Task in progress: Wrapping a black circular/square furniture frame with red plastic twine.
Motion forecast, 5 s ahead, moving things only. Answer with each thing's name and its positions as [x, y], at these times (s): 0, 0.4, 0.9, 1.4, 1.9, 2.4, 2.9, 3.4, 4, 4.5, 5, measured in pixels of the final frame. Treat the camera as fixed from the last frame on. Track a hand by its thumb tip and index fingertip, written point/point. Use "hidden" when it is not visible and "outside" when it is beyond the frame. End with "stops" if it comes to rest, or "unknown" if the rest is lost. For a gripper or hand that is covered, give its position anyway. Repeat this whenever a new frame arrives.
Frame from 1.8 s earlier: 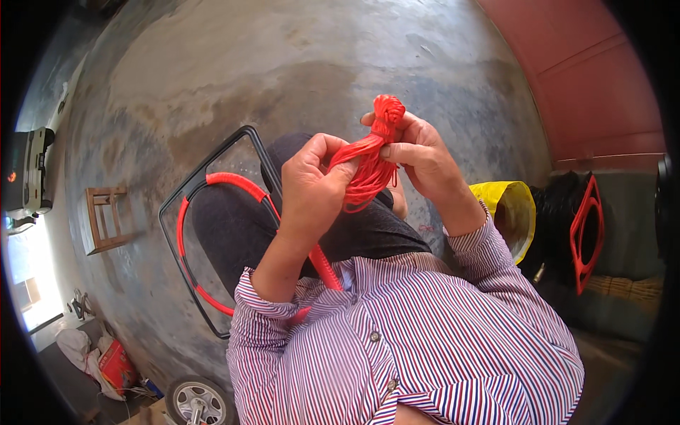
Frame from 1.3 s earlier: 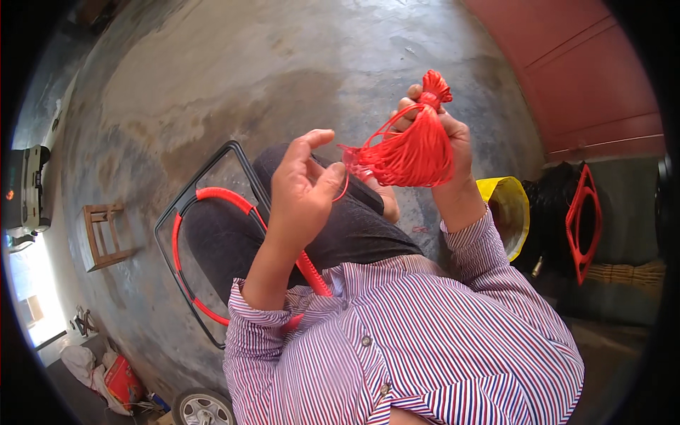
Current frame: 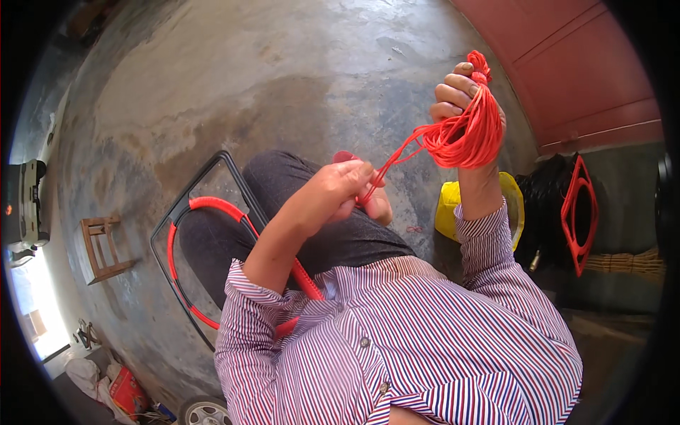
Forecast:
bundle of red plastic twine: [471, 125] [457, 129] [462, 136] [431, 136] [426, 143] [433, 142] [448, 132] [429, 140] [465, 116] [487, 116] [455, 122]
left hand: [369, 159]/[383, 183] [337, 188]/[336, 188] [322, 182]/[317, 186] [292, 195]/[281, 186] [256, 195]/[267, 219] [207, 210]/[213, 235] [161, 214]/[168, 239] [259, 192]/[258, 204] [197, 195]/[202, 208] [238, 190]/[240, 202] [293, 202]/[280, 174]
right hand: [494, 94]/[472, 68] [483, 96]/[462, 82] [488, 103]/[471, 91] [434, 113]/[424, 110] [434, 117]/[425, 115] [453, 117]/[446, 116] [474, 111]/[467, 107] [460, 111]/[441, 100] [488, 86]/[480, 92] [512, 90]/[503, 93] [480, 83]/[469, 89]

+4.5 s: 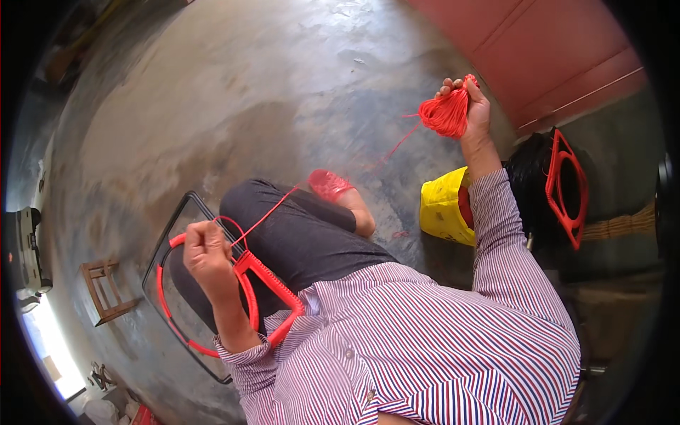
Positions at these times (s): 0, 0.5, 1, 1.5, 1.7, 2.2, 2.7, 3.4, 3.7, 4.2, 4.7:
bundle of red plastic twine: [448, 110] [410, 124] [286, 207] [246, 250] [243, 257] [289, 249] [300, 265] [299, 264] [283, 250] [270, 256] [281, 247]
left hand: [213, 224]/[217, 234] [262, 229]/[244, 205] [306, 222]/[274, 197] [228, 230]/[249, 218] [223, 232]/[245, 225] [298, 250]/[297, 230] [306, 273]/[305, 255] [300, 273]/[297, 252] [289, 262]/[284, 246] [274, 259]/[264, 241] [284, 257]/[282, 242]
right hand: [470, 79]/[461, 84] [430, 80]/[418, 88] [280, 185]/[258, 188] [299, 215]/[291, 239] [319, 221]/[320, 218] [282, 202]/[286, 196] [297, 218]/[303, 213] [289, 219]/[297, 218] [287, 219]/[295, 221] [288, 244]/[297, 241] [295, 238]/[300, 231]

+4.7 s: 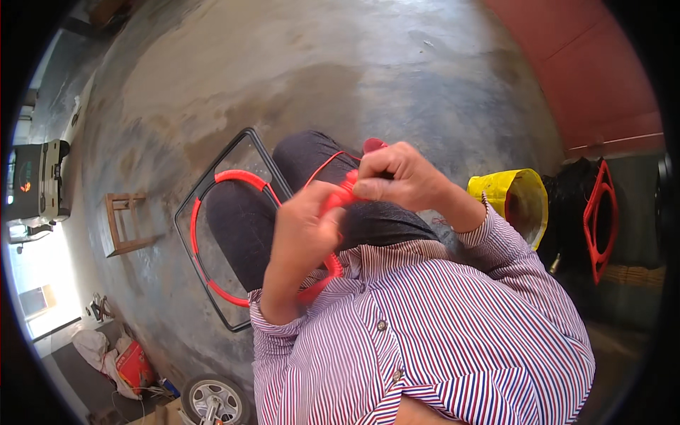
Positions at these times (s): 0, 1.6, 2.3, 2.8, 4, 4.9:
bundle of red plastic twine: [338, 200] [416, 148] [335, 196] [343, 211] [300, 223] [376, 188]
left hand: [338, 210]/[340, 194] [242, 192]/[234, 181] [296, 227]/[301, 223] [299, 228]/[301, 230] [281, 226]/[277, 217] [279, 224]/[277, 209]
right hand: [357, 191]/[362, 186] [415, 112]/[405, 119] [321, 217]/[331, 210] [335, 228]/[340, 219] [320, 185]/[304, 142] [380, 180]/[386, 167]

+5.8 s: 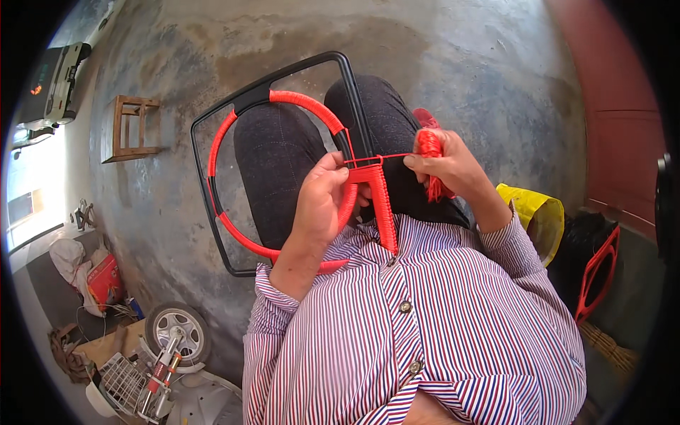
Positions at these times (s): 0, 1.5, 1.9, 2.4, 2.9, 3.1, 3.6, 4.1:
bundle of red plastic twine: [430, 161] [435, 160] [499, 161] [480, 145] [499, 137] [532, 130] [527, 154] [451, 169]
left hand: [342, 172]/[357, 159] [344, 172]/[355, 167] [357, 162]/[362, 168] [347, 162]/[353, 162] [349, 163]/[358, 161] [348, 161]/[357, 162] stops
right hand: [406, 160]/[422, 164] [415, 147]/[417, 144] [518, 126]/[511, 131] [507, 114]/[501, 123] [526, 124]/[516, 126] [542, 124]/[537, 124] [542, 128]/[537, 136] [468, 158]/[465, 154]

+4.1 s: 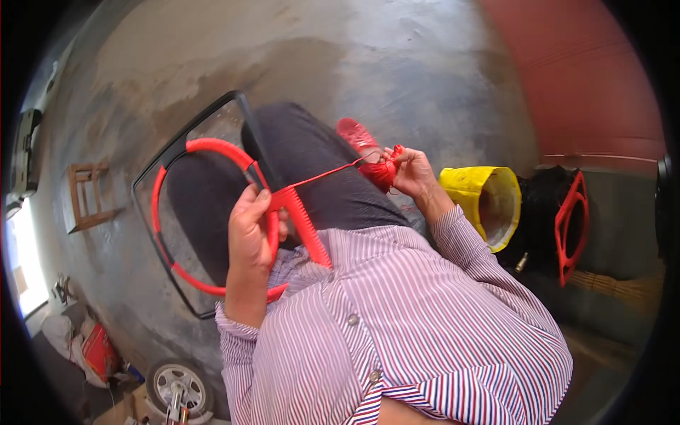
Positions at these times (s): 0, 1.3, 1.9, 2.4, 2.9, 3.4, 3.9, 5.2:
bundle of red plastic twine: [381, 169] [261, 150] [230, 171] [233, 170] [359, 143] [354, 160] [328, 171] [497, 92]
left hand: [264, 188]/[272, 186] [258, 195]/[257, 177] [272, 198]/[282, 176] [271, 199]/[285, 184] [268, 197]/[276, 181] [270, 194]/[276, 181] [274, 195]/[277, 190] [263, 190]/[271, 191]
right hand: [396, 154]/[393, 151] [308, 136]/[301, 107] [302, 182]/[291, 160] [299, 180]/[288, 163] [422, 125]/[393, 124] [335, 147]/[334, 137] [311, 179]/[309, 166] [507, 53]/[501, 62]

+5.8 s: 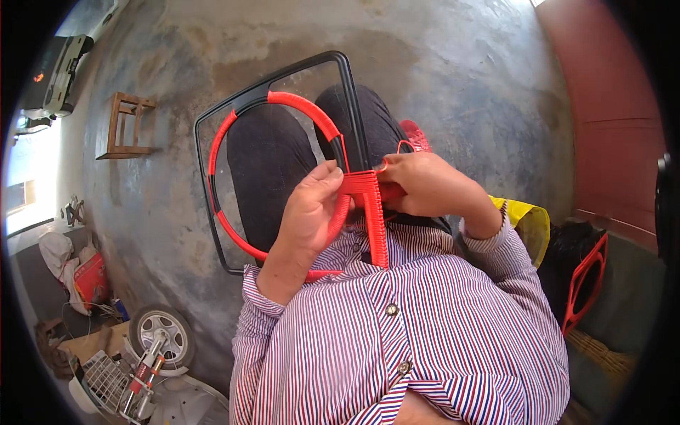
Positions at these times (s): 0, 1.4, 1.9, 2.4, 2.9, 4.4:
bundle of red plastic twine: [391, 192] [432, 150] [425, 154] [418, 165] [414, 166] [462, 162]
left hand: [335, 170]/[349, 161] [324, 162]/[325, 145] [332, 163]/[346, 144] [334, 165]/[348, 160] [333, 167]/[346, 167] [334, 175]/[336, 178]
right hand: [396, 198]/[368, 168] [437, 137]/[439, 134] [409, 135]/[398, 125] [408, 135]/[405, 138] [406, 135]/[413, 137] [467, 135]/[461, 128]

